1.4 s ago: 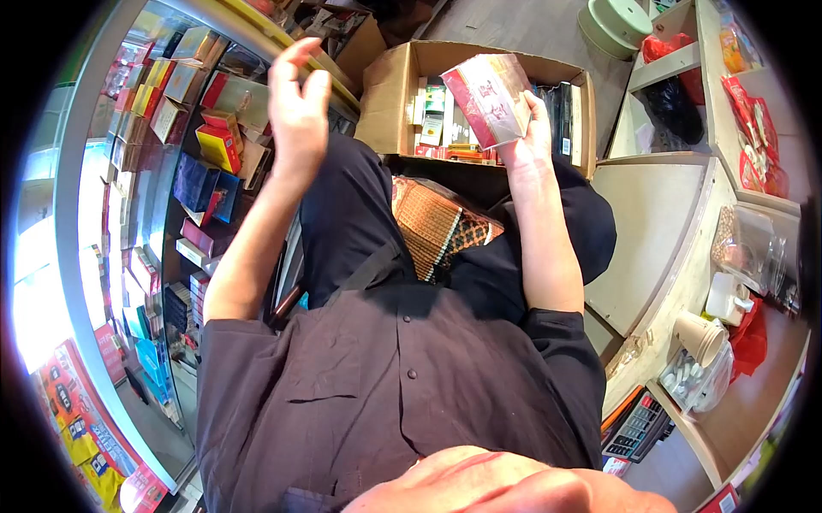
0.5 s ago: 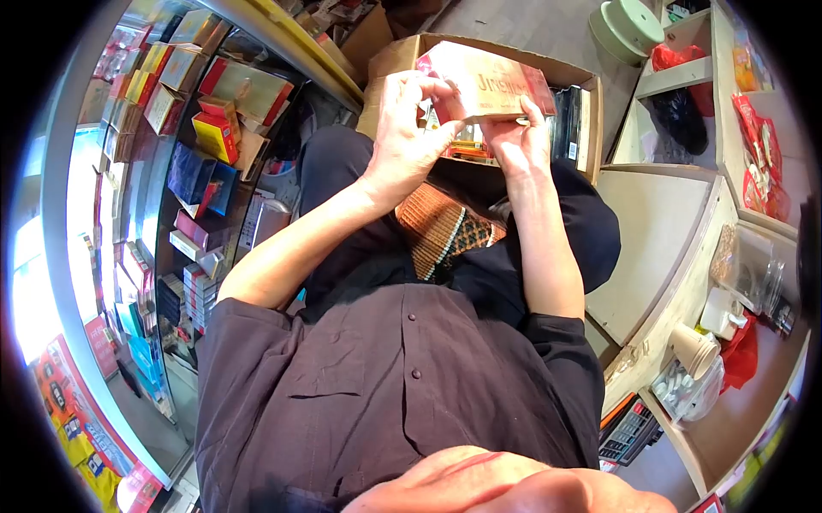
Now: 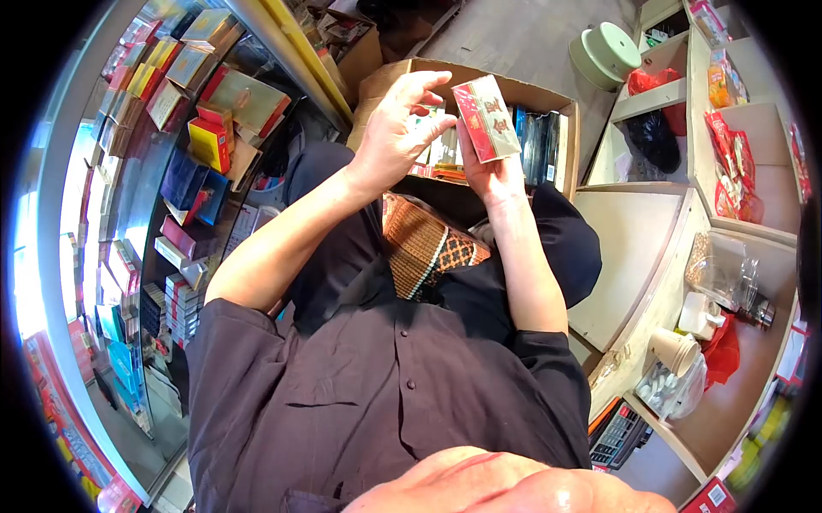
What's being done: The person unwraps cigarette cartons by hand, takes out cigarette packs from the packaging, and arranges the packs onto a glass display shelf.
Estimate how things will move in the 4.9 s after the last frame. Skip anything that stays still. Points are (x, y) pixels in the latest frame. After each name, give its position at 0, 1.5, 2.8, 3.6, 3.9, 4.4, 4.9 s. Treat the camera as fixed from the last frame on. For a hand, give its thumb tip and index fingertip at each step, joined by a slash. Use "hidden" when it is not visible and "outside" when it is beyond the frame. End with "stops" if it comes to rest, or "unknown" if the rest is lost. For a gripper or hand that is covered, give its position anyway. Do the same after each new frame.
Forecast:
red and gold Jinsheng cigarette carton: (487, 118) (443, 171) (434, 148) (432, 155) (444, 141) stops
left hand: (453, 120)/(450, 79) (433, 109)/(457, 87) (430, 134)/(434, 109) (414, 132)/(428, 119) (407, 101)/(410, 95) (422, 132)/(414, 124) (419, 109)/(415, 117)
right hand: (502, 125)/(487, 111) (489, 192)/(444, 157) (423, 195)/(457, 126) (423, 196)/(459, 127) (431, 182)/(472, 120) (431, 175)/(474, 116) (423, 174)/(468, 115)

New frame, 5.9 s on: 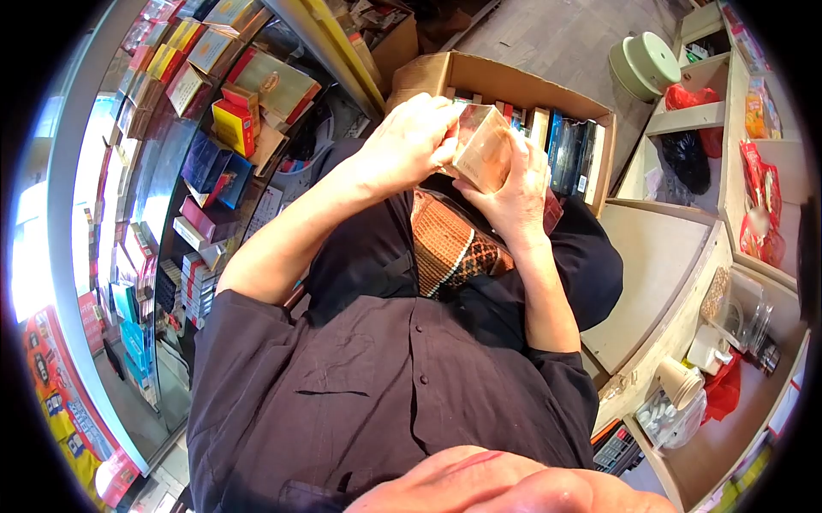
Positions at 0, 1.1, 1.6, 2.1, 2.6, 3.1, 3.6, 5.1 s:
red and gold Jinsheng cigarette carton: (485, 151) (485, 150) (500, 135) (496, 138) (492, 140) (508, 125) (504, 128) (488, 148)
left hand: (455, 141)/(448, 131) (464, 131)/(441, 142) (459, 109)/(445, 127) (462, 90)/(442, 129) (463, 122)/(444, 140) (460, 116)/(449, 126) (461, 103)/(463, 120) (429, 68)/(439, 96)
right hand: (463, 184)/(508, 130) (464, 185)/(511, 131) (469, 169)/(532, 122) (469, 170)/(528, 124) (468, 172)/(523, 125) (475, 156)/(540, 117) (474, 160)/(534, 116) (471, 177)/(497, 129)

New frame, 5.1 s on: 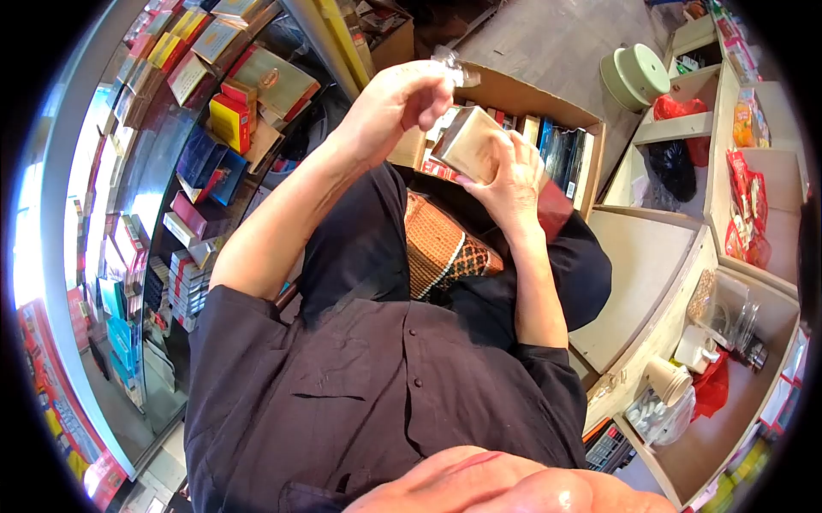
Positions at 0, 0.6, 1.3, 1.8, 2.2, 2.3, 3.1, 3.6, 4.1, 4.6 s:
red and gold Jinsheng cigarette carton: (485, 151) (495, 173) (485, 191) (480, 173) (483, 184) (483, 184) (476, 180) (479, 184) (479, 187) (486, 202)
left hand: (439, 71)/(447, 98) (477, 154)/(495, 120) (470, 156)/(470, 147) (462, 106)/(469, 101) (477, 178)/(473, 143) (477, 170)/(471, 143) (466, 136)/(472, 128) (471, 133)/(466, 128) (476, 146)/(468, 132) (473, 154)/(459, 151)
right hand: (468, 179)/(495, 133) (485, 199)/(508, 136) (479, 214)/(485, 155) (478, 213)/(491, 152) (480, 213)/(490, 151) (480, 214)/(489, 152) (469, 209)/(486, 150) (476, 207)/(482, 152) (475, 205)/(479, 151) (485, 222)/(481, 155)

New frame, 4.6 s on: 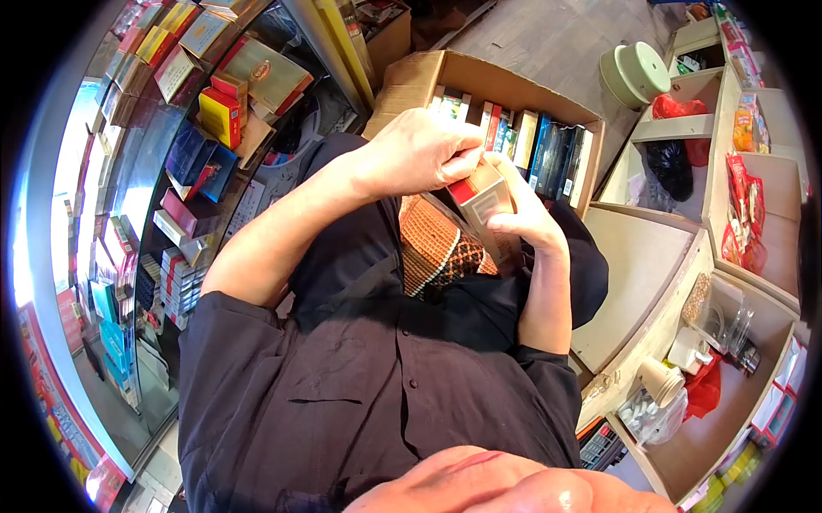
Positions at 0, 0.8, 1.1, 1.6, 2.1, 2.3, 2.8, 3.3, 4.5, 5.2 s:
red and gold Jinsheng cigarette carton: (485, 205) (490, 197) (496, 185) (477, 160) (467, 163) (456, 166) (477, 160) (481, 189) (480, 203) (452, 189)
clear plastic wrapper: hidden hidden (477, 123) (468, 126) (457, 131) (454, 132) (480, 121) (475, 129) (459, 121) (423, 131)
left hand: (474, 156)/(459, 152) (487, 132)/(465, 155) (472, 148)/(428, 132) (459, 135)/(442, 131) (442, 144)/(460, 128) (429, 121)/(442, 118) (466, 130)/(463, 123) (465, 117)/(465, 110) (464, 108)/(462, 117) (411, 93)/(416, 102)
right hand: (485, 227)/(480, 155) (490, 225)/(483, 148) (479, 204)/(490, 143) (462, 193)/(497, 140) (453, 198)/(490, 145) (444, 211)/(478, 150) (463, 192)/(500, 141) (475, 222)/(482, 148) (502, 227)/(487, 149) (479, 166)/(482, 138)

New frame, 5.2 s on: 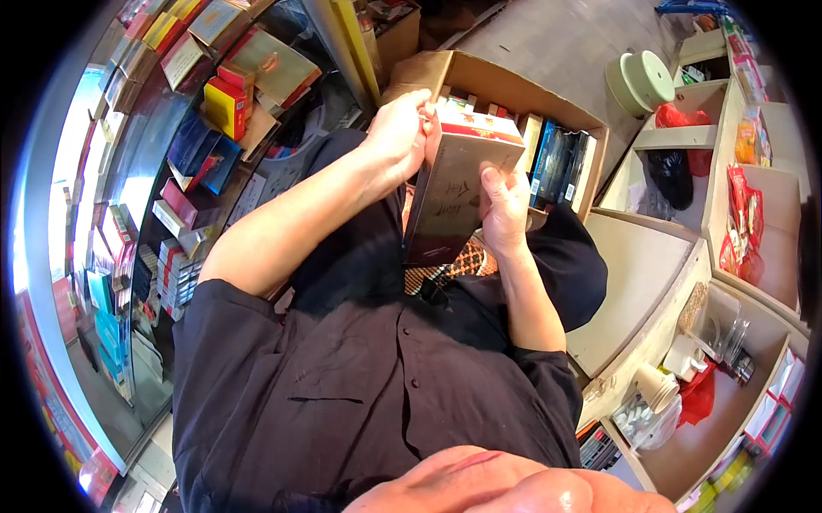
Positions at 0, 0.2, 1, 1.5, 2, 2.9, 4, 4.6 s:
red and gold Jinsheng cigarette carton: (460, 190) (476, 183) (568, 236) (534, 227) (527, 203) (517, 195) (604, 176) (599, 173)
clear plastic wrapper: (433, 131) hidden hidden hidden (506, 175) (493, 131) (495, 113) (513, 222)
left hand: (422, 92)/(427, 101) (441, 94)/(429, 108) (456, 66)/(450, 88) (527, 205)/(520, 179) (522, 199)/(511, 189) (483, 109)/(491, 142) (465, 78)/(450, 102) (506, 218)/(496, 209)
right hand: (489, 168)/(491, 140) (537, 149)/(515, 134) (602, 170)/(577, 142) (563, 158)/(535, 137) (616, 162)/(590, 132) (561, 146)/(514, 128) (666, 194)/(652, 166) (658, 185)/(645, 162)

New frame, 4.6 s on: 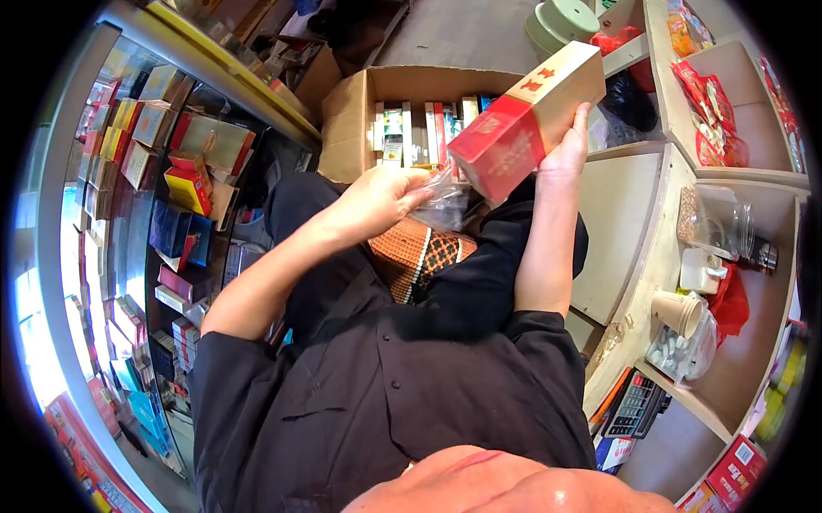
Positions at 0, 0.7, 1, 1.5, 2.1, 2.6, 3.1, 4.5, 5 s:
red and gold Jinsheng cigarette carton: (527, 122) (560, 118) (490, 126) (519, 124) (541, 131) (545, 141) (526, 127) (374, 181) (366, 207)
clear plastic wrapper: (441, 199) (444, 108) (430, 220) (362, 172) (359, 74) (270, 73) (277, 74) hidden hidden
left hand: (433, 197)/(425, 193) (401, 151)/(379, 149) (429, 204)/(414, 206) (343, 98)/(372, 113) (339, 75)/(347, 65) (304, 62)/(299, 63) (318, 69)/(315, 69) (370, 175)/(333, 115) (328, 152)/(347, 120)
right hand: (588, 107)/(567, 91) (615, 128)/(597, 109) (551, 110)/(532, 98) (583, 114)/(562, 100) (606, 126)/(583, 111) (602, 128)/(585, 117) (581, 114)/(557, 104) (393, 194)/(377, 140) (382, 179)/(364, 153)

